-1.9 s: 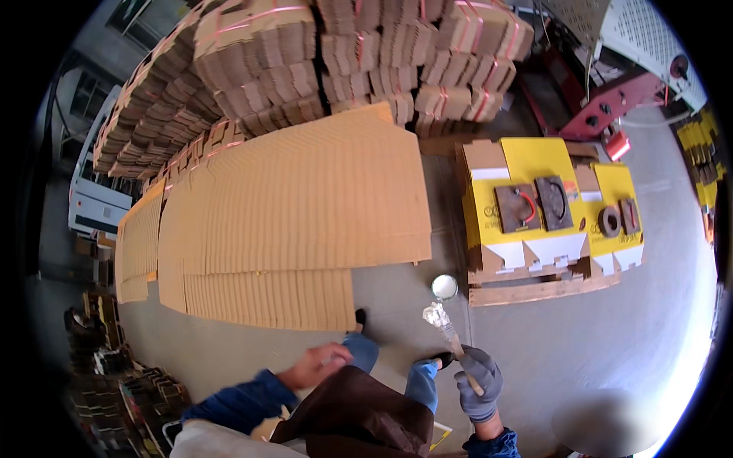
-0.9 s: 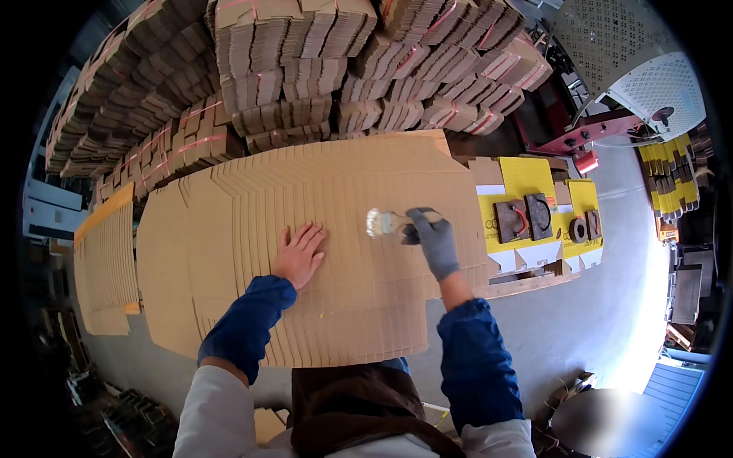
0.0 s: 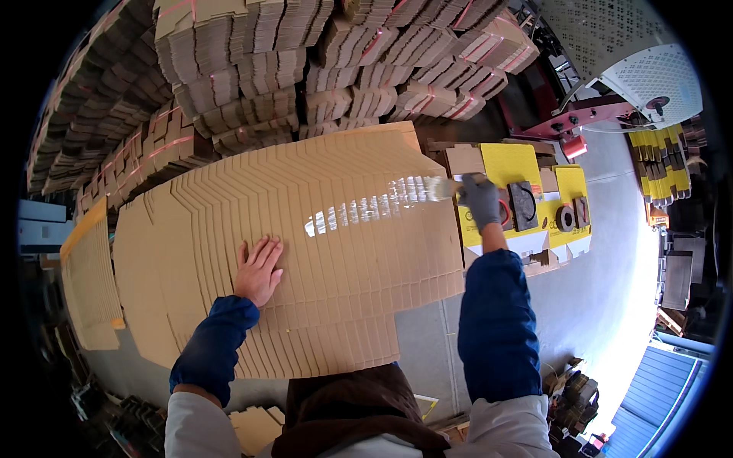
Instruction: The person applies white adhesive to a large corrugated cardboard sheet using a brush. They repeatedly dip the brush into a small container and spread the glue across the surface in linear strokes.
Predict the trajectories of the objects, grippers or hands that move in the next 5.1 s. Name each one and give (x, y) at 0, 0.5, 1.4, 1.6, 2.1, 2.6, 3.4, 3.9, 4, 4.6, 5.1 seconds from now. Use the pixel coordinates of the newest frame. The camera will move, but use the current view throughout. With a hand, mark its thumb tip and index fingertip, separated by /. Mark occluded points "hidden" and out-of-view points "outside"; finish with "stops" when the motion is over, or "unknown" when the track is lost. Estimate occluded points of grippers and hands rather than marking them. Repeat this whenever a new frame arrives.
glue brush with wooden handle: (452, 188) (456, 223) (397, 258) (490, 255) (459, 258) (466, 253) (465, 256) (465, 230) (446, 236) (443, 203) (454, 175)
right hand: (463, 175)/(458, 185) (461, 213)/(456, 220) (415, 253)/(411, 257) (495, 249)/(489, 253) (461, 260)/(459, 257) (471, 252)/(469, 253) (470, 257)/(471, 254) (465, 232)/(464, 232) (459, 233)/(457, 232) (456, 197)/(455, 198) (459, 169)/(458, 172)

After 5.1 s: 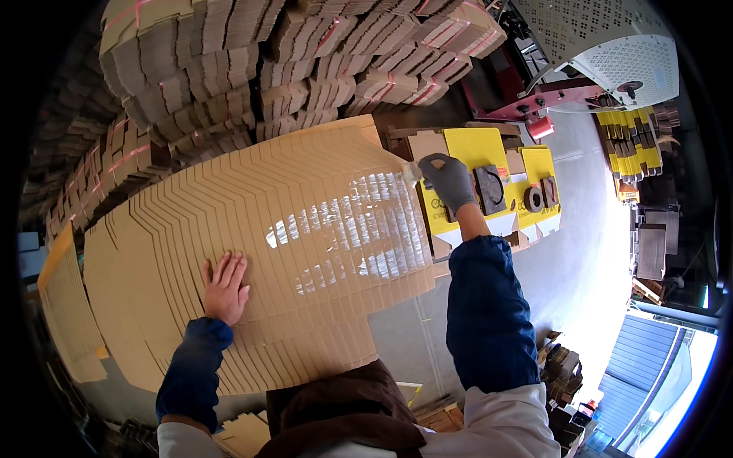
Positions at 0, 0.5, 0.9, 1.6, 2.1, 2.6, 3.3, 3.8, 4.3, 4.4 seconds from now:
glue brush with wooden handle: (420, 169) (421, 169) (420, 181) (420, 184) (431, 219) (437, 209) (444, 260) (318, 239) (280, 232) (342, 199)
right hand: (424, 163)/(424, 166) (425, 162)/(425, 165) (418, 186)/(420, 179) (417, 195)/(416, 185) (427, 228)/(430, 219) (429, 217)/(432, 209) (445, 268)/(446, 259) (330, 240)/(330, 233) (288, 225)/(292, 223) (332, 196)/(334, 197)

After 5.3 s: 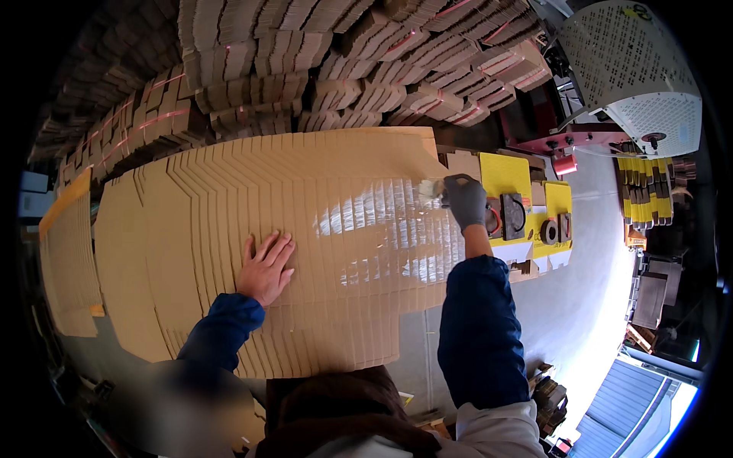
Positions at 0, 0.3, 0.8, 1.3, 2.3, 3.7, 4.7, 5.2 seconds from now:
glue brush with wooden handle: (441, 188) (436, 185) (474, 187) (454, 185) (475, 186) (410, 217) (440, 252) (404, 289)
right hand: (443, 177)/(444, 181) (441, 175)/(440, 180) (476, 176)/(473, 185) (467, 172)/(466, 179) (485, 179)/(480, 183) (423, 216)/(425, 214) (433, 268)/(431, 259) (410, 306)/(410, 293)

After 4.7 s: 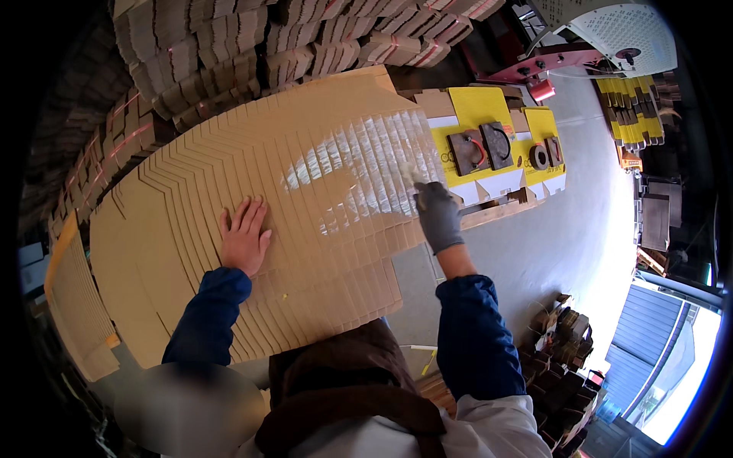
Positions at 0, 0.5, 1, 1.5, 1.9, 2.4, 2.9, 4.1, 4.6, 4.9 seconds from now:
glue brush with wooden handle: (416, 183) (387, 228) (443, 215) (452, 203) (372, 207) (425, 147) (352, 154) (326, 141) (318, 168) (307, 192)
right hand: (412, 201)/(409, 192) (398, 245)/(394, 232) (438, 237)/(432, 230) (438, 226)/(435, 217) (395, 213)/(388, 204) (415, 165)/(412, 158) (361, 169)/(357, 161) (325, 154)/(326, 148) (337, 175)/(338, 166) (323, 199)/(322, 193)

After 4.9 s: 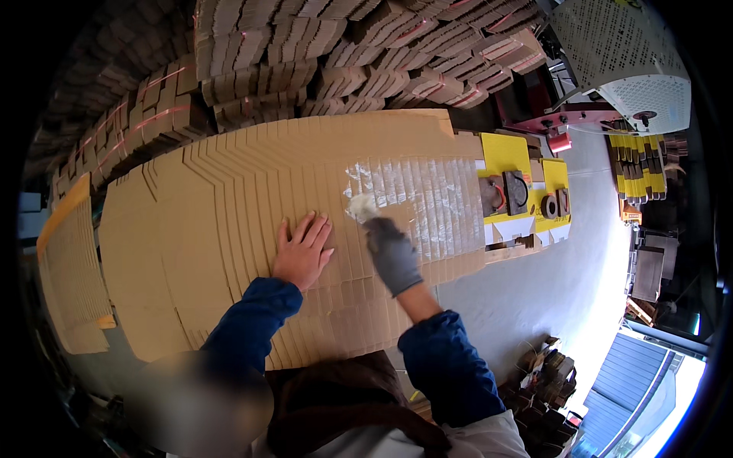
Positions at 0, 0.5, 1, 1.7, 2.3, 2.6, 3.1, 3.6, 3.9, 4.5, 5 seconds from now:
glue brush with wooden handle: (369, 216) (407, 222) (423, 205) (414, 265) (414, 267) (406, 268) (436, 244) (446, 215) (434, 209) (461, 172) (461, 164)
left hand: (328, 251)/(324, 226) (324, 251)/(323, 224) (323, 246)/(321, 221) (322, 247)/(322, 221) (319, 247)/(320, 221) (321, 247)/(322, 220) (318, 249)/(318, 222) (314, 251)/(316, 222) stops
right hand: (383, 226)/(383, 220) (393, 249)/(393, 241) (405, 222)/(408, 214) (413, 282)/(411, 273) (417, 285)/(411, 278) (420, 283)/(416, 277) (436, 262)/(434, 256) (445, 233)/(445, 227) (445, 219)/(444, 211) (456, 183)/(456, 175) (458, 168)/(456, 164)

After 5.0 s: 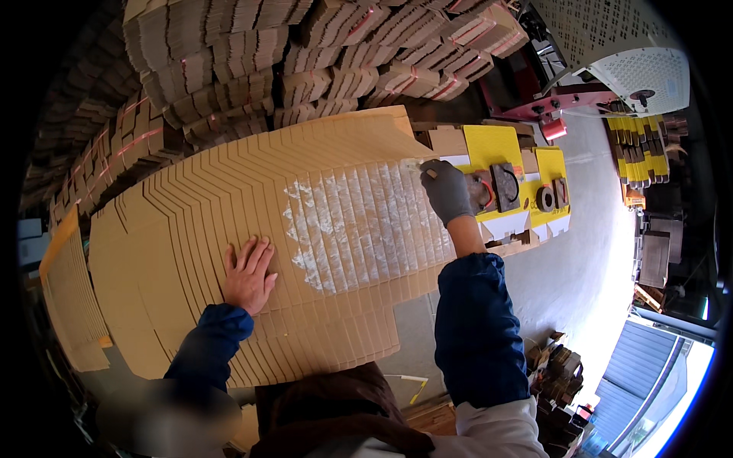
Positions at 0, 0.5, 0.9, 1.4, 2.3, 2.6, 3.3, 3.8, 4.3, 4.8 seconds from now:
glue brush with wooden handle: (425, 168) (441, 170) (453, 170) (454, 212) (429, 242) (432, 228) (459, 196) (435, 253) (309, 287) (289, 229)
left hand: (272, 277)/(269, 249) (272, 278)/(270, 249) (269, 277)/(267, 248) (263, 275)/(264, 246) (270, 270)/(267, 241) (279, 269)/(275, 238) (279, 271)/(275, 242) (231, 261)/(232, 235) (211, 275)/(209, 251) (213, 276)/(211, 252)
right hand: (421, 174)/(420, 169) (443, 174)/(443, 168) (453, 176)/(452, 173) (450, 221)/(451, 214) (423, 259)/(419, 253) (424, 238)/(422, 231) (453, 207)/(456, 196) (435, 264)/(439, 252) (308, 305)/(306, 293) (289, 250)/(289, 239)

